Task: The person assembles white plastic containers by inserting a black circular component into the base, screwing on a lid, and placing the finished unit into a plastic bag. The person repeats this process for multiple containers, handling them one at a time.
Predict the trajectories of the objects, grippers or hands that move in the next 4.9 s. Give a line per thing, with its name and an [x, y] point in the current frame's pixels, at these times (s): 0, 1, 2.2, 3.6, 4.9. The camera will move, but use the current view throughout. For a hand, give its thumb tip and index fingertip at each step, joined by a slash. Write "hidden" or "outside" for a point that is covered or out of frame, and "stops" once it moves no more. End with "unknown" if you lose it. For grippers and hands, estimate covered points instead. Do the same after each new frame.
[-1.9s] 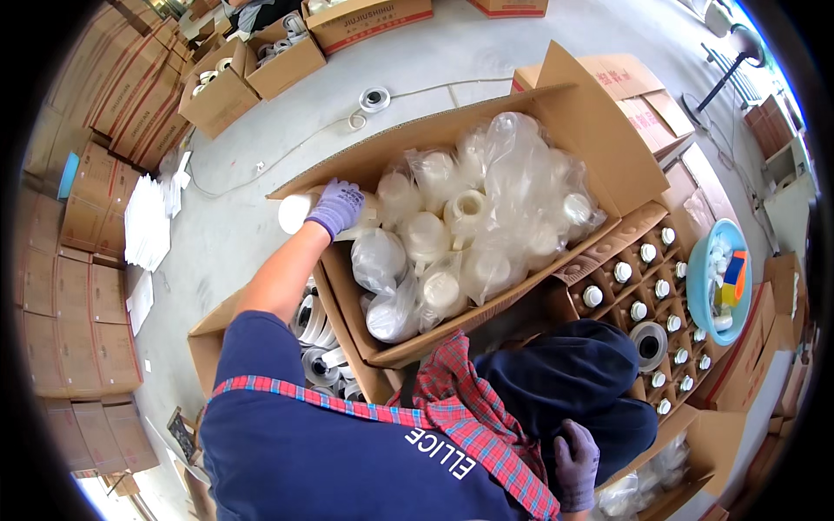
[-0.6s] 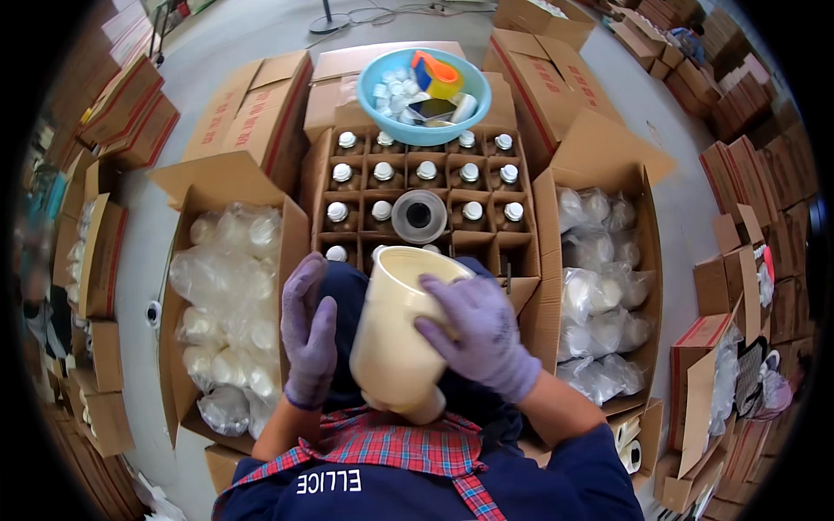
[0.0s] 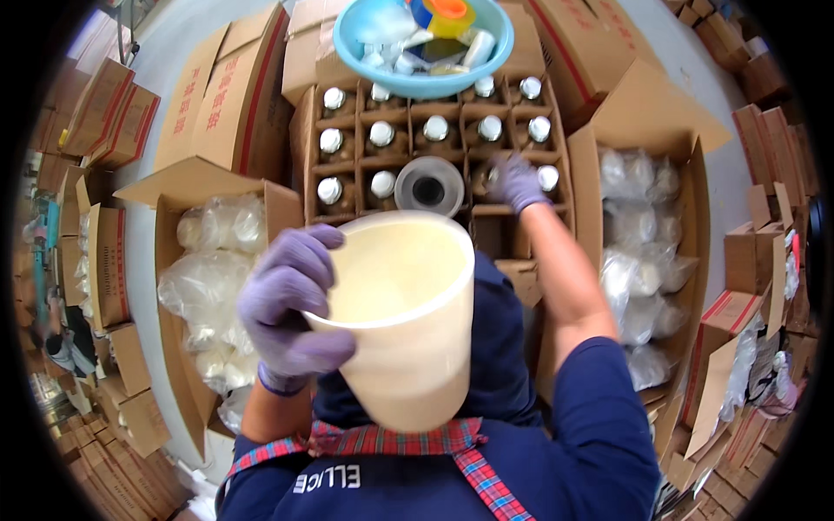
cream plastic thermos shell with handle: [401, 319] [419, 382] [543, 390] [544, 361] [528, 382]
silver glass thermos liner: [493, 181] [389, 187] hidden hidden hidden
cream cup lid: hidden [422, 456] hidden hidden [428, 385]
round thermos stopper: hidden hidden [442, 485] [403, 371] hidden
left hand: [368, 351]/[320, 312] [338, 208]/[355, 162] [477, 508]/[471, 469] [374, 342]/[362, 324] [408, 426]/[457, 353]
right hand: [489, 180]/[495, 162] [485, 191]/[499, 104] [565, 370]/[568, 347] [572, 371]/[585, 343] [562, 384]/[576, 358]

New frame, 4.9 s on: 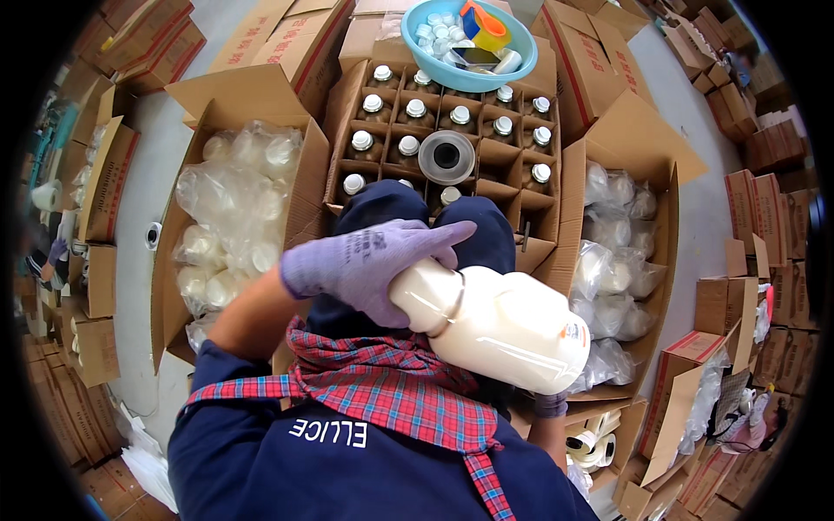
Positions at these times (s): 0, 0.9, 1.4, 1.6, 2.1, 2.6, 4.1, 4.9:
cream plastic thermos shell with handle: [508, 331] [427, 267] [400, 260] [422, 297] [422, 297] [422, 297] [405, 254] [421, 257]
cream cup lid: [425, 294] [423, 359] [416, 356] [408, 356] [408, 356] [408, 356] hidden hidden
cream base cap with black center: hidden hidden [599, 425] [595, 434] [438, 213] [412, 151] [406, 179] [435, 177]
left hand: [407, 316]/[470, 223] [272, 207]/[301, 189] [376, 182]/[387, 163] [359, 243]/[362, 169] [426, 289]/[406, 187] [437, 234]/[382, 115] [376, 145]/[410, 145] [405, 172]/[420, 148]
right hand: [539, 342]/[552, 319] [374, 261]/[381, 243] [573, 441]/[585, 435] [608, 423]/[619, 419] [449, 273]/[440, 210] [437, 189]/[450, 131] [474, 194]/[466, 148] [458, 225]/[466, 159]

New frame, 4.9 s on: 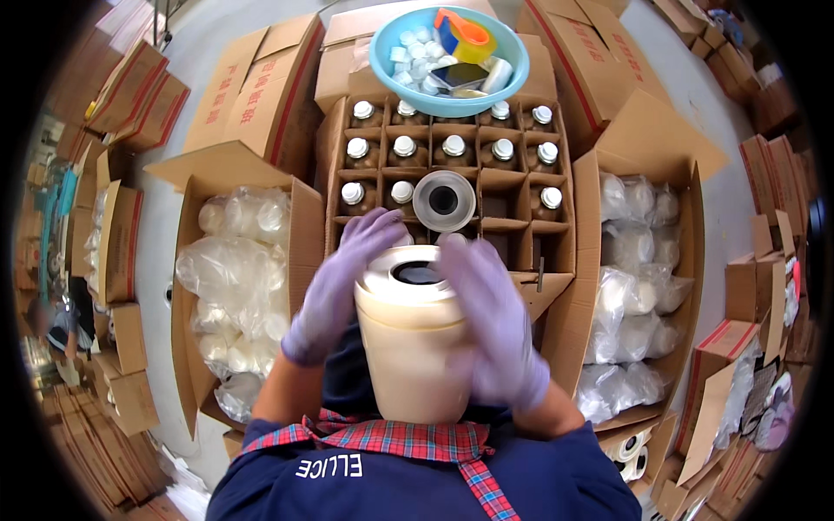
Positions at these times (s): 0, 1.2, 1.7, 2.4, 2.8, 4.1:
cream plastic thermos shell with handle: [414, 354] [378, 429] [441, 388] [425, 426] stops
cream base cap with black center: [414, 280] [381, 466] [458, 392] [476, 458] [481, 430] [472, 452]
small metal tightening tool: [541, 274] [541, 274] hidden hidden hidden [485, 470]
left hand: [383, 268]/[399, 232] [424, 350]/[443, 334] [390, 349]/[404, 349] [474, 376]/[470, 375] [408, 380]/[397, 389] [464, 373]/[465, 371]
right hand: [437, 354]/[443, 266] outside/[374, 491] [528, 263]/[539, 264] [510, 503]/[498, 501] [634, 473]/[629, 464] [505, 505]/[495, 499]

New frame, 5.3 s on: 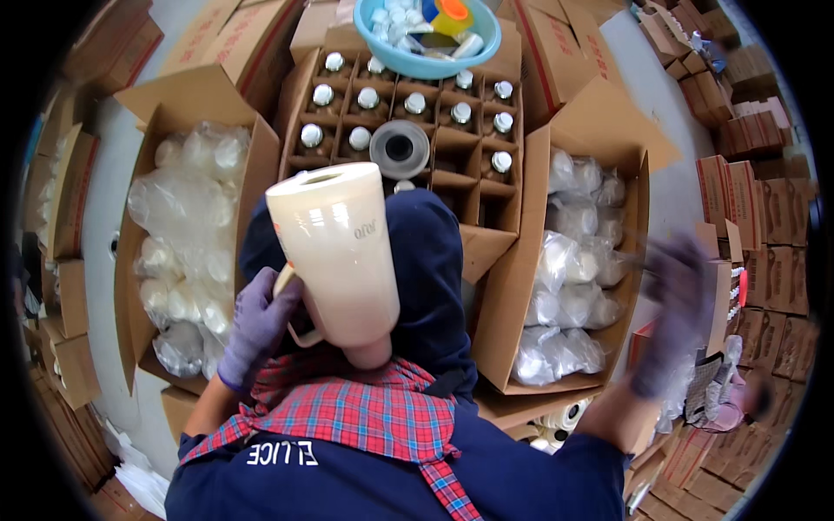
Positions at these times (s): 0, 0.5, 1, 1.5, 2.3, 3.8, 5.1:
cream plastic thermos shell with handle: [339, 260] [329, 250] [366, 282] [381, 266] [384, 270] [375, 277] [370, 286]
cream cup lid: [367, 352] [417, 337] [364, 186] [384, 186] [391, 190] [383, 187] [383, 188]
cream base cap with black center: [323, 182] [262, 182] hidden hidden hidden hidden hidden
small metal tightening tool: [639, 264] [540, 253] [493, 248] hidden hidden hidden [503, 236]
smartphone: [436, 42] [436, 42] [436, 42] [433, 34] [428, 21] [429, 46] [429, 46]
left hand: [297, 287]/[289, 289] [341, 271]/[315, 247] [315, 320]/[332, 337] [313, 282]/[315, 276] [323, 285]/[314, 266] [309, 295]/[307, 266] [214, 246]/[218, 222]
right hand: [665, 261]/[678, 232] [497, 222]/[503, 215] [502, 234]/[504, 224] [409, 37]/[456, 42] [405, 55]/[448, 9] [403, 132]/[414, 108] [588, 237]/[600, 239]

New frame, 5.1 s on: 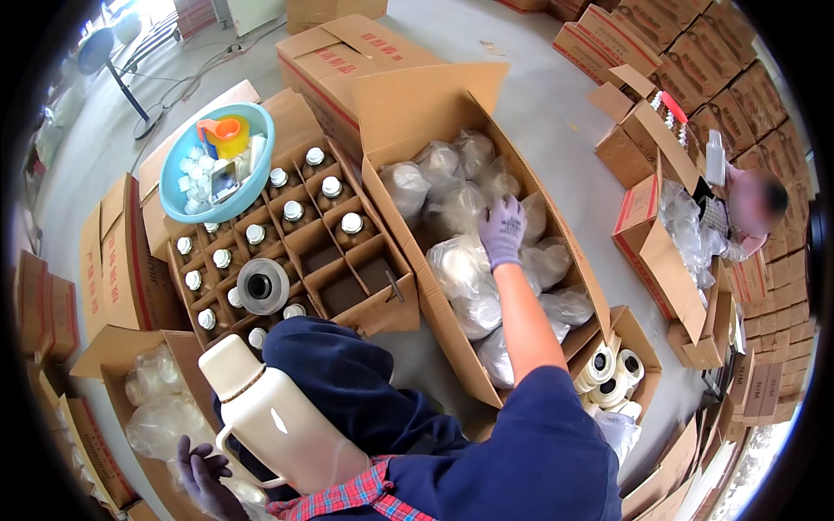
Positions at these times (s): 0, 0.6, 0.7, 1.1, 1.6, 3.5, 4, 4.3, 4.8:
cream plastic thermos shell with handle: [289, 432] [289, 432] [289, 432] [289, 432] [291, 434] [427, 233] stops
cream cup lid: [231, 367] [231, 367] [231, 367] [231, 367] [238, 369] [432, 222] stops
clear plastic bag: [467, 208] [193, 264] [217, 250] [182, 256] [245, 325] [429, 224] stops
white plastic thermos shell with handle: hidden hidden hidden hidden hidden hidden hidden [440, 165] [247, 407]
white cup lid: hidden hidden hidden hidden hidden hidden hidden [509, 217] [253, 493]
left hand: [191, 456]/[185, 437] [231, 336]/[169, 268] [201, 282]/[175, 235] [156, 307]/[139, 266] [214, 378]/[208, 350] [232, 407]/[225, 390] [188, 417]/[187, 405] [207, 423]/[193, 402] [250, 432]/[203, 360]
right hand: [479, 214]/[491, 206] [146, 221]/[142, 213] [144, 142]/[142, 136] [222, 269]/[209, 234] [265, 324]/[258, 301] [427, 207]/[432, 206] [441, 207]/[445, 177] [462, 170]/[454, 127] [316, 240]/[309, 227]

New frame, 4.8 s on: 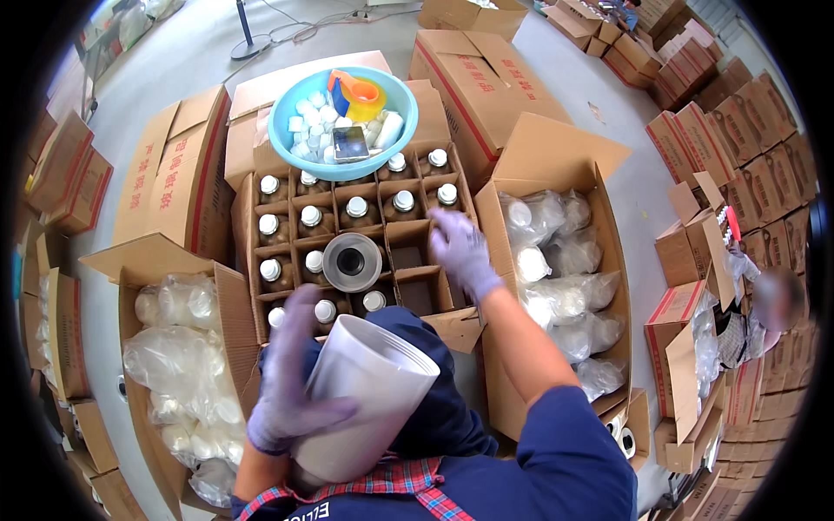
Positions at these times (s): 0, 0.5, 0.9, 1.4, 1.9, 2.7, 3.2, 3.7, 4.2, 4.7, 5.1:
white plastic thermos shell with handle: [362, 397] [350, 388] [360, 413] [355, 421] [486, 421] [478, 430] [484, 409] [459, 496] [470, 468] [476, 450] [480, 439]
silver glass thermos liner: [446, 198] [453, 176] [299, 246] [319, 321] hidden hidden hidden hidden hidden hidden hidden
white cup lid: [308, 482] [348, 486] [378, 487] [380, 497] [392, 457] [357, 504] [328, 507] [297, 508] [297, 508] [346, 454] [369, 427]
round thermos stopper: hidden hidden hidden hidden hidden hidden [389, 458] outside outside hidden hidden
left hand: [353, 424]/[321, 331] [341, 367]/[316, 370] [240, 264]/[264, 219] [299, 380]/[286, 331] [383, 502]/[353, 431] [381, 511]/[362, 441] [418, 480]/[381, 413] outside outside [361, 460]/[344, 421] [349, 422]/[355, 399]
right hand: [437, 243]/[432, 227] [493, 179]/[503, 171] [348, 318]/[326, 226] [324, 316]/[311, 287] [530, 419]/[533, 390] [520, 424]/[520, 396] [486, 417]/[499, 373] unknown

